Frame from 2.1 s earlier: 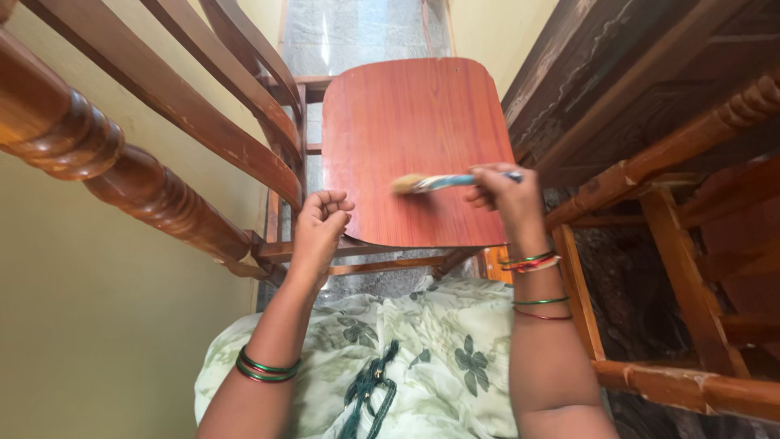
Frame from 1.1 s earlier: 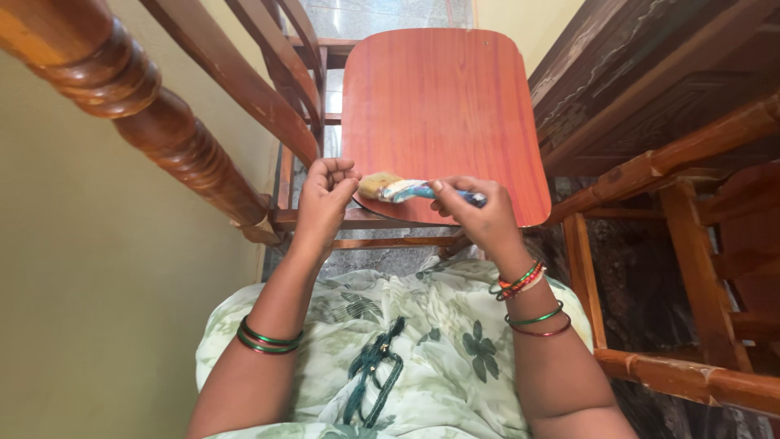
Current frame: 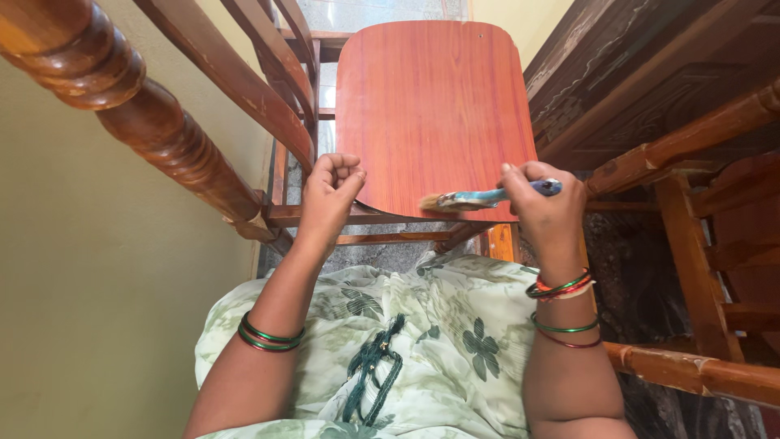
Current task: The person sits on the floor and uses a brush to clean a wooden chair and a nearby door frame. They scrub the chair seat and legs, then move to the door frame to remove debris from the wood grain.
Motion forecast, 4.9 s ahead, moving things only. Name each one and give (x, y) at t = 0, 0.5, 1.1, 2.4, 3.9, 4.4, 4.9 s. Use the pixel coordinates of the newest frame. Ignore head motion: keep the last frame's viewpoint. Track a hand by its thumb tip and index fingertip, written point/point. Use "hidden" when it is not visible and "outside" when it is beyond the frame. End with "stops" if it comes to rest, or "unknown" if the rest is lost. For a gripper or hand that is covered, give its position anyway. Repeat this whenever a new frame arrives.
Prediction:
paintbrush with blue handle: (478, 199) (429, 202) (385, 176) outside (419, 6) outside (391, 40)
left hand: (363, 170)/(358, 160) (414, 207)/(424, 156) (372, 178)/(391, 135) unknown
right hand: (507, 166)/(503, 184) (419, 212)/(434, 195) (467, 179)/(448, 172) (451, 153)/(434, 154) outside outside (370, 30)/(384, 25)

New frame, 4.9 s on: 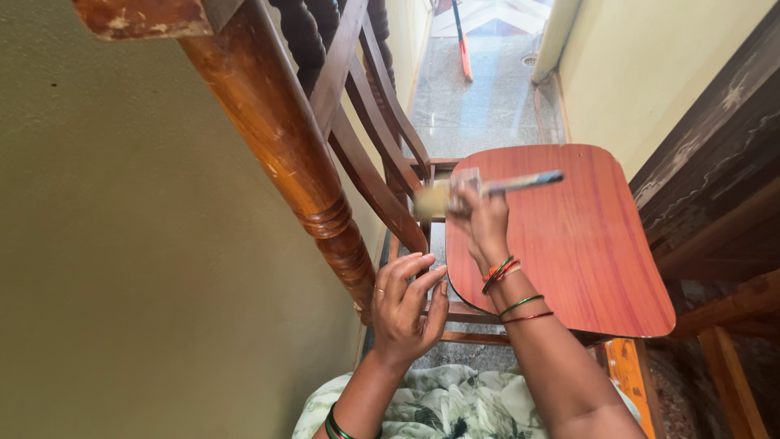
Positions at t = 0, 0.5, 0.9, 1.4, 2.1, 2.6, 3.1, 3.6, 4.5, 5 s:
paintbrush with blue handle: (478, 191) (468, 192) (487, 240) (489, 65) (483, 178) (424, 103) (515, 240) (488, 287) (526, 280) (570, 290)
left hand: (440, 285)/(439, 266) (427, 281)/(411, 261) (425, 278)/(410, 260) (437, 287)/(427, 266) (439, 286)/(435, 266) (437, 280)/(428, 262) (425, 282)/(420, 269) (429, 276)/(426, 263) (439, 278)/(438, 268) (475, 278)/(478, 267)
right hand: (462, 187)/(471, 181) (461, 188)/(449, 189) (468, 243)/(473, 228) (488, 51)/(479, 42) (476, 169)/(471, 167) (400, 119)/(418, 80) (500, 238)/(504, 203) (473, 296)/(463, 272) (513, 285)/(502, 263) (559, 290)/(547, 273)

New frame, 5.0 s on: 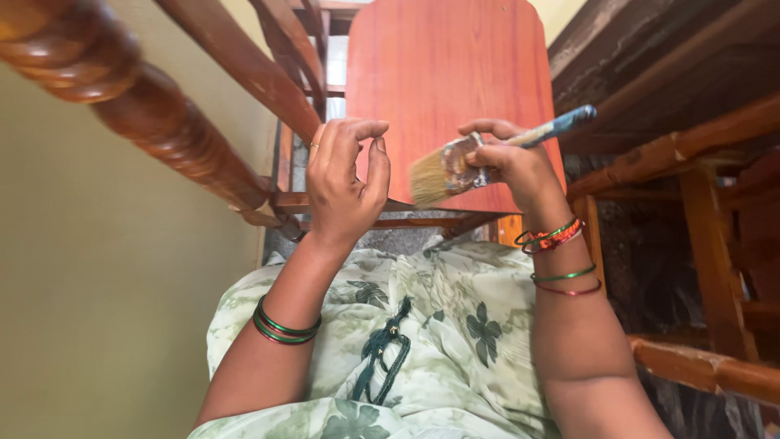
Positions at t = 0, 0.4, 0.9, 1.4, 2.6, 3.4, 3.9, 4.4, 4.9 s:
paintbrush with blue handle: (490, 155) (528, 160) (550, 137) (551, 130) (372, 85) (456, 25) (404, 96) (424, 137) (492, 115)
left hand: (376, 142)/(378, 127) (389, 143)/(395, 132) (394, 145)/(398, 137) (388, 147)/(393, 137) (405, 219)/(383, 178) (400, 219)/(387, 186) (394, 223)/(382, 183) (377, 204)/(356, 200) (379, 208)/(360, 203)
right hand: (478, 156)/(467, 136) (507, 165)/(506, 143) (541, 157)/(536, 144) (542, 123)/(539, 101) (366, 94)/(362, 83) (463, 30)/(463, 21) (428, 85)/(414, 87) (450, 116)/(445, 127) (515, 100)/(507, 106)

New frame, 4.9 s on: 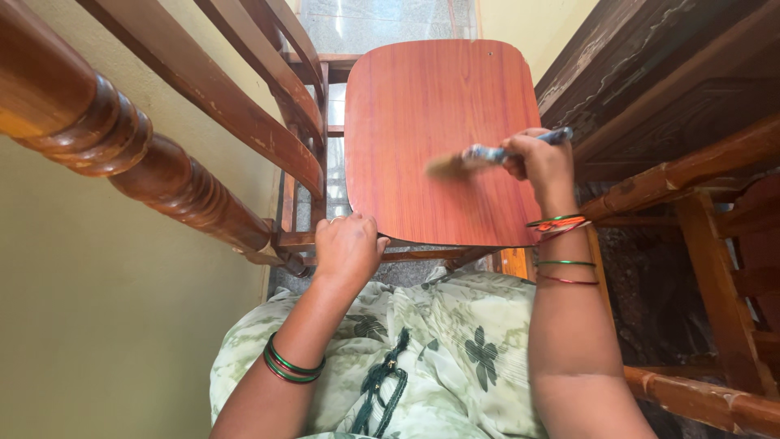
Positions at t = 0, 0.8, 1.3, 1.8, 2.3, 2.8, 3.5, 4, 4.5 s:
paintbrush with blue handle: (490, 155) (477, 100) (391, 96) (424, 147) (474, 161) (496, 194) (416, 169) (457, 110) (544, 138)
left hand: (386, 243)/(369, 237) (376, 237)/(368, 242) (382, 242)/(369, 239) (373, 236)/(371, 245) (372, 237)/(370, 243) (367, 238)/(369, 245) (369, 240)/(363, 228) (380, 257)/(372, 215) (389, 262)/(381, 230)
right hand: (510, 141)/(504, 147) (468, 100)/(479, 93) (388, 108)/(393, 94) (440, 146)/(432, 143) (455, 159)/(476, 165) (495, 187)/(498, 188) (429, 131)/(421, 154) (475, 92)/(465, 102) (534, 123)/(540, 130)

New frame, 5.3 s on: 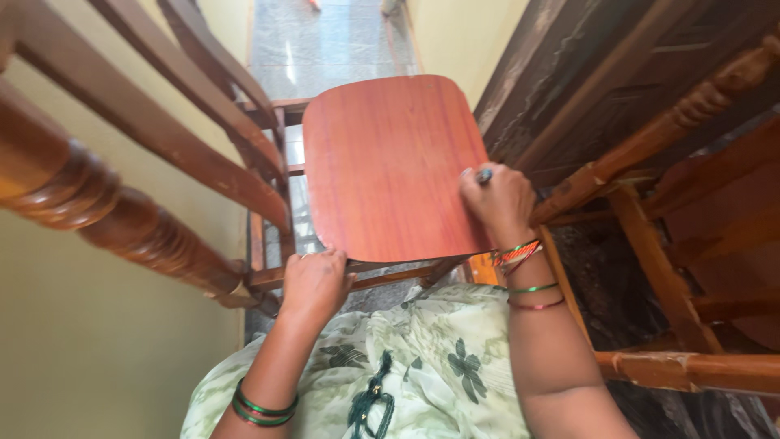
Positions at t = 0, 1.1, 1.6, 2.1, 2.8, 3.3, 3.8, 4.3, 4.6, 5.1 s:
paintbrush with blue handle: (483, 177) (686, 264) outside outside (687, 431) (535, 302) (491, 224) (591, 322) (566, 330) (552, 278)
left hand: (353, 277)/(339, 268) (437, 268)/(429, 242) (602, 404)/(610, 382) outside/(612, 435) outside/(564, 425) (537, 337)/(533, 329) (504, 264)/(508, 251) (531, 281)/(526, 247) (519, 304)/(523, 283) (497, 355)/(495, 349)
right hand: (467, 169)/(477, 180) (650, 260)/(684, 248) outside outside outside (539, 318)/(537, 302) (494, 244)/(502, 220) (588, 345)/(603, 323) (577, 355)/(581, 339) (563, 301)/(568, 279)

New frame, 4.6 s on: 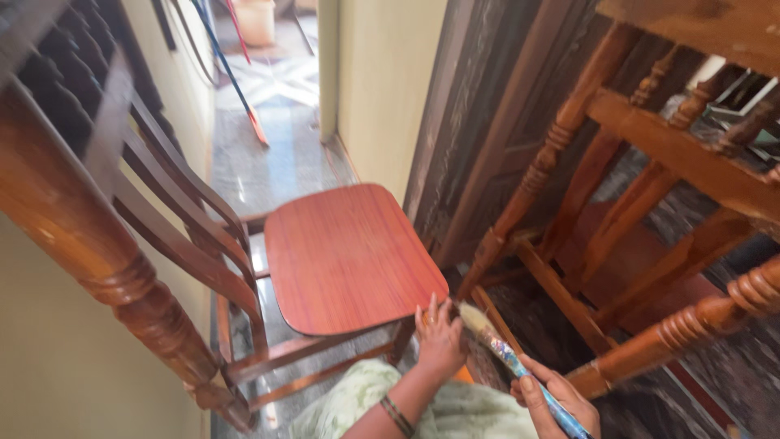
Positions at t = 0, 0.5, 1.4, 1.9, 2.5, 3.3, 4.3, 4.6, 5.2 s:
paintbrush with blue handle: (508, 359) (477, 317) outside outside outside outside outside outside outside
left hand: (463, 345)/(459, 324) (463, 405)/(459, 400) (528, 393)/(535, 370) (544, 430)/(557, 417) outside outside outside outside outside
right hand: (526, 380)/(523, 362) (494, 336)/(490, 312) outside outside outside outside outside outside outside

